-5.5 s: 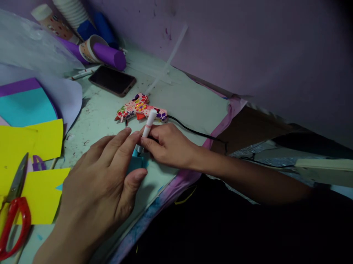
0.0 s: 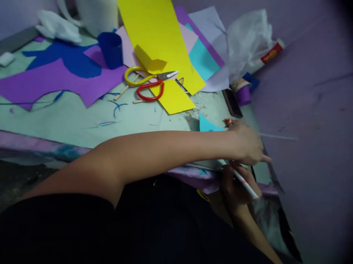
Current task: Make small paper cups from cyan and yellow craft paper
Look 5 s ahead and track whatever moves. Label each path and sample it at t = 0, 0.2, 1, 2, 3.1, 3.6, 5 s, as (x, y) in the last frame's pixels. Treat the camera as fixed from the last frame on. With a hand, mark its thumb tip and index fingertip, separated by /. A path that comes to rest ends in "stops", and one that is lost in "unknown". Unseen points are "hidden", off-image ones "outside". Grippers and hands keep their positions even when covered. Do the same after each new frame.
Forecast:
white marker pen: hidden (239, 179) (238, 181) (259, 178) (258, 166) (279, 165) (242, 144)
small cyan paper sheet: (210, 127) (208, 127) (209, 127) (217, 123) (238, 122) (256, 142) (235, 136)
left hand: (261, 156)/(259, 158) (261, 158)/(256, 158) (257, 155)/(257, 158) (268, 156)/(253, 146) (263, 152)/(253, 141) (281, 131)/(274, 118) (271, 118)/(260, 115)

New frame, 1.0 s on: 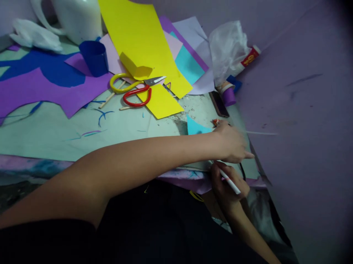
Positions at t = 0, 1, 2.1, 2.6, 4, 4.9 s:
white marker pen: (228, 180) (247, 175) (245, 163) (264, 161) (230, 143) (231, 142)
small cyan paper sheet: (197, 128) (204, 125) (222, 123) (240, 140) (222, 135) (228, 132)
left hand: (243, 152)/(244, 156) (253, 153)/(239, 144) (248, 150)/(240, 139) (261, 129)/(255, 117) (252, 118)/(243, 115) (241, 121)/(244, 118)
right hand: (214, 166)/(213, 163) (232, 165)/(229, 163) (238, 156)/(233, 156) (264, 154)/(252, 152) (220, 152)/(229, 135) (219, 152)/(230, 133)

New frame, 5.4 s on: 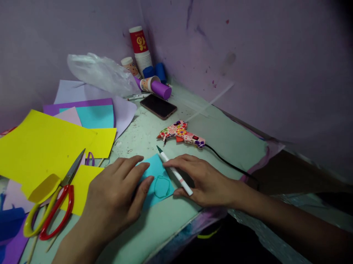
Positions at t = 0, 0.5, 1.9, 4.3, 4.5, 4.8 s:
white marker pen: (175, 172) (173, 174) (176, 165) (238, 123) (208, 148) (181, 164)
small cyan paper sheet: (153, 183) (153, 184) (132, 173) stops
round gold lid: hidden hidden outside (78, 183) (138, 180) (137, 170)
left hand: (150, 180)/(151, 168) (146, 182)/(150, 171) (139, 122)/(136, 119) (89, 200)/(81, 169) (146, 183)/(133, 158) (140, 186)/(125, 157)
right hand: (173, 195)/(163, 166) (175, 191)/(162, 169) (174, 175)/(165, 158) (240, 128)/(236, 129) (204, 155)/(196, 153) (177, 152)/(166, 150)

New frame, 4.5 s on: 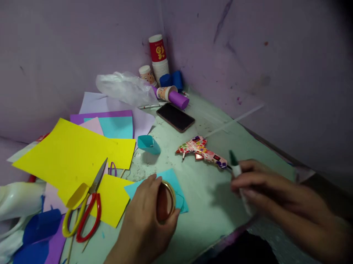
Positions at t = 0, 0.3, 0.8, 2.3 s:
white marker pen: (240, 183) (211, 195) (186, 182) (207, 195)
small cyan paper sheet: (168, 188) (168, 188) (151, 204) (170, 197)
round gold lid: (165, 202) (161, 189) (155, 190) (166, 188)
left hand: (170, 203)/(158, 177) (163, 204)/(150, 175) (141, 210)/(143, 198) (169, 194)/(157, 170)
right hand: (236, 190)/(226, 185) (204, 180)/(193, 177) (176, 195)/(174, 185) (198, 199)/(196, 192)

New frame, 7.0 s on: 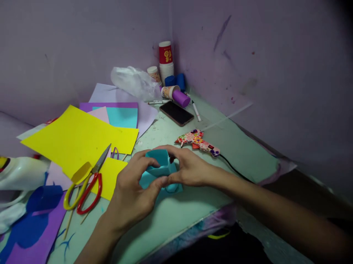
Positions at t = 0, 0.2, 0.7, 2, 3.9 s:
small cyan paper sheet: (168, 183) (168, 182) (162, 178) (149, 174) (154, 188)
cyan paper cup tube: (156, 166) (153, 179) (144, 182) (156, 189) hidden
left hand: (161, 175)/(159, 170) (155, 182)/(152, 183) (146, 187)/(142, 185) (153, 203)/(148, 178) (210, 208)/(199, 174)
right hand: (161, 185)/(151, 155) (171, 195)/(159, 159) (179, 191)/(165, 166) (162, 206)/(143, 179) (184, 215)/(166, 193)

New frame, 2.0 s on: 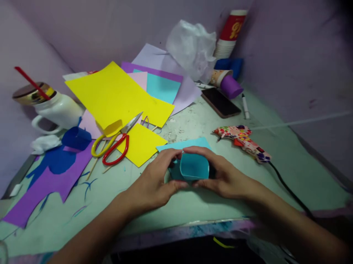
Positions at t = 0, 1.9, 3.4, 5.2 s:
white marker pen: (245, 106) (245, 106) (245, 106) (246, 167)
small cyan paper sheet: (185, 149) (185, 165) (245, 182) hidden
left hand: (183, 179)/(182, 153) (266, 210)/(251, 168) (243, 204)/(247, 169) unknown
right hand: (193, 185)/(184, 150) (211, 204)/(199, 174) (311, 139)/(298, 141) (250, 173)/(242, 167)

